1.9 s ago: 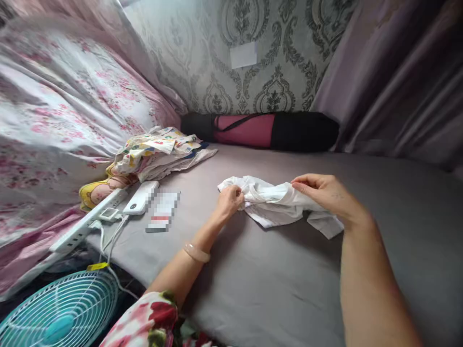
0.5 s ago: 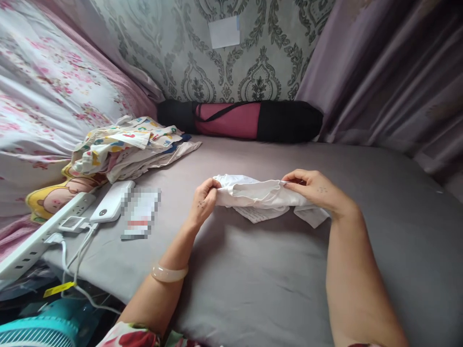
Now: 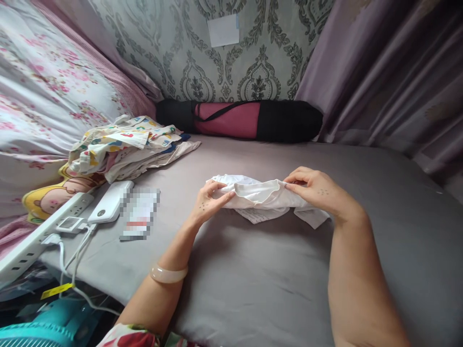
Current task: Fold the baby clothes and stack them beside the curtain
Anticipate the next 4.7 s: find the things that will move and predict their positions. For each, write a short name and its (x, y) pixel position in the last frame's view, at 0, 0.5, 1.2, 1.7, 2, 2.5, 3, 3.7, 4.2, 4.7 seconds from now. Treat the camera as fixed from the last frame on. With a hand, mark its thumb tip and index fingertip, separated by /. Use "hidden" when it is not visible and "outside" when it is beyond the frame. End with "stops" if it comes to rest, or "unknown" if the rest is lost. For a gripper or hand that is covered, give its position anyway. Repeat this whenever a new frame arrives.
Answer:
white long-sleeved baby shirt: (259, 200) (256, 197) (253, 201) (261, 190) (280, 198) (293, 156) (290, 183) (291, 185) (291, 179) (286, 168)
left hand: (234, 193)/(231, 191) (230, 187)/(227, 196) (227, 188)/(224, 198) (229, 148)/(228, 157) (240, 107)/(234, 119) (249, 91)/(242, 99) (252, 124)/(247, 128) (250, 108)/(246, 113) (254, 86)/(253, 98) (262, 90)/(253, 101)
right hand: (283, 184)/(282, 188) (280, 181)/(276, 183) (274, 188)/(276, 193) (305, 161)/(298, 159) (397, 115)/(351, 129) (383, 99)/(371, 107) (370, 145)/(350, 143) (384, 113)/(351, 118) (389, 107)/(354, 115) (369, 95)/(344, 113)

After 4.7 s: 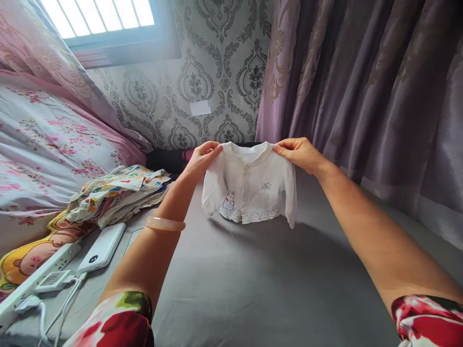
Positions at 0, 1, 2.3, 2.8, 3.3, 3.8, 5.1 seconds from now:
white long-sleeved baby shirt: (248, 184) (260, 238) (248, 227) (247, 223) (247, 224) (246, 221) (250, 217)
left hand: (226, 147)/(223, 151) (200, 163)/(202, 165) (227, 189)/(227, 192) (230, 187)/(229, 190) (231, 186)/(228, 188) (229, 187)/(226, 184) (271, 197)/(269, 192)
right hand: (271, 146)/(269, 152) (300, 159)/(299, 166) (259, 190)/(260, 192) (257, 187)/(257, 189) (256, 185)/(257, 186) (267, 182)/(268, 181) (320, 210)/(308, 206)

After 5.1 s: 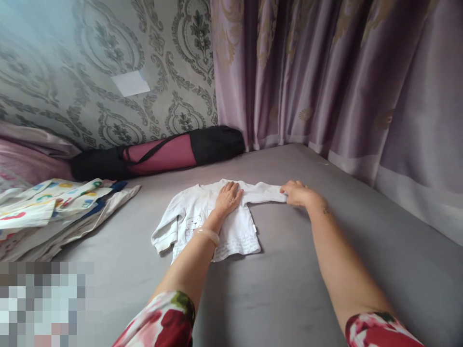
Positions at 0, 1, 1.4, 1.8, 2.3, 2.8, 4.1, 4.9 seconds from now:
left hand: (241, 190)/(239, 185) (244, 192)/(239, 183) (246, 193)/(240, 183) (244, 194)/(240, 183) (245, 193)/(239, 183) (239, 200)/(238, 189) (164, 235)/(156, 237) (140, 223)/(150, 218)
right hand: (291, 199)/(280, 195) (291, 186)/(291, 183) (292, 187)/(293, 186) (245, 188)/(245, 183) (257, 192)/(257, 184) (274, 191)/(271, 183) (215, 191)/(221, 182) (216, 191)/(221, 182)

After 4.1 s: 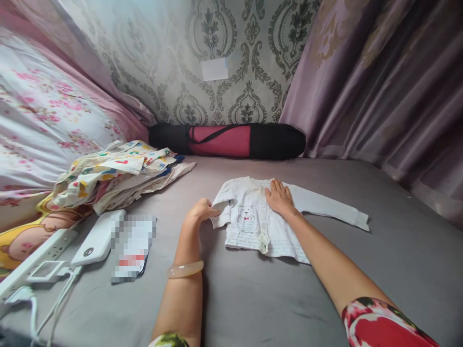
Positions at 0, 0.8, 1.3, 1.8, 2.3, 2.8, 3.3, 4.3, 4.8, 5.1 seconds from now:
left hand: (218, 214)/(213, 214) (201, 197)/(208, 196) (189, 194)/(183, 194) unknown
right hand: (267, 189)/(273, 181) (267, 189)/(272, 181) (261, 183)/(262, 181) (233, 180)/(229, 181) (231, 180)/(229, 180) (213, 189)/(221, 180) (189, 192)/(193, 184) (234, 182)/(239, 176) (261, 182)/(267, 177) (273, 178)/(273, 174)

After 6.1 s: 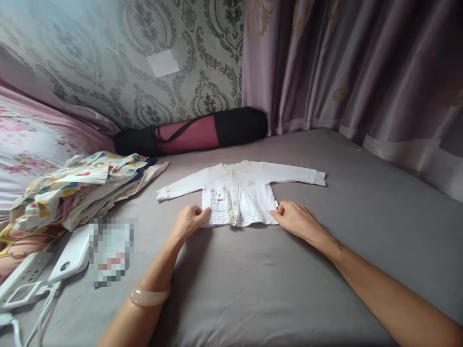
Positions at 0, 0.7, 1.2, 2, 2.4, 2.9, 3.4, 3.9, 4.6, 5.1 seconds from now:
left hand: (209, 208)/(201, 219) (197, 213)/(200, 211) (196, 214)/(199, 212) (214, 227)/(225, 220) (214, 231)/(225, 224) (220, 223)/(226, 221) (230, 230)/(229, 224) (234, 224)/(236, 226) (196, 210)/(196, 212) (197, 213)/(195, 215)
right hand: (275, 212)/(279, 218) (276, 213)/(269, 204) (279, 214)/(272, 205) (239, 193)/(238, 181) (242, 218)/(236, 200) (247, 251)/(236, 240) (239, 218)/(236, 220) (239, 208)/(239, 212) (212, 196)/(211, 201) (197, 186)/(195, 185)

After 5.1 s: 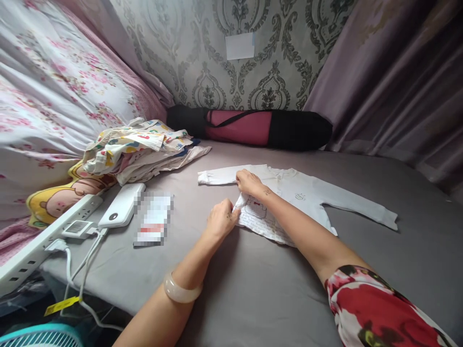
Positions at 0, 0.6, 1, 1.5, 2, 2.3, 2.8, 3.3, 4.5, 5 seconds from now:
left hand: (237, 209)/(233, 211) (236, 216)/(240, 208) (233, 219)/(237, 210) (223, 209)/(225, 209) (224, 205)/(225, 205) (249, 214)/(249, 206) (256, 229)/(256, 213) (259, 227)/(263, 216) (257, 223)/(256, 209) (256, 226)/(256, 208)
right hand: (239, 181)/(236, 180) (254, 178)/(250, 173) (249, 189)/(254, 179) (232, 214)/(237, 197) (220, 250)/(222, 225) (269, 208)/(270, 194) (274, 221)/(280, 205) unknown

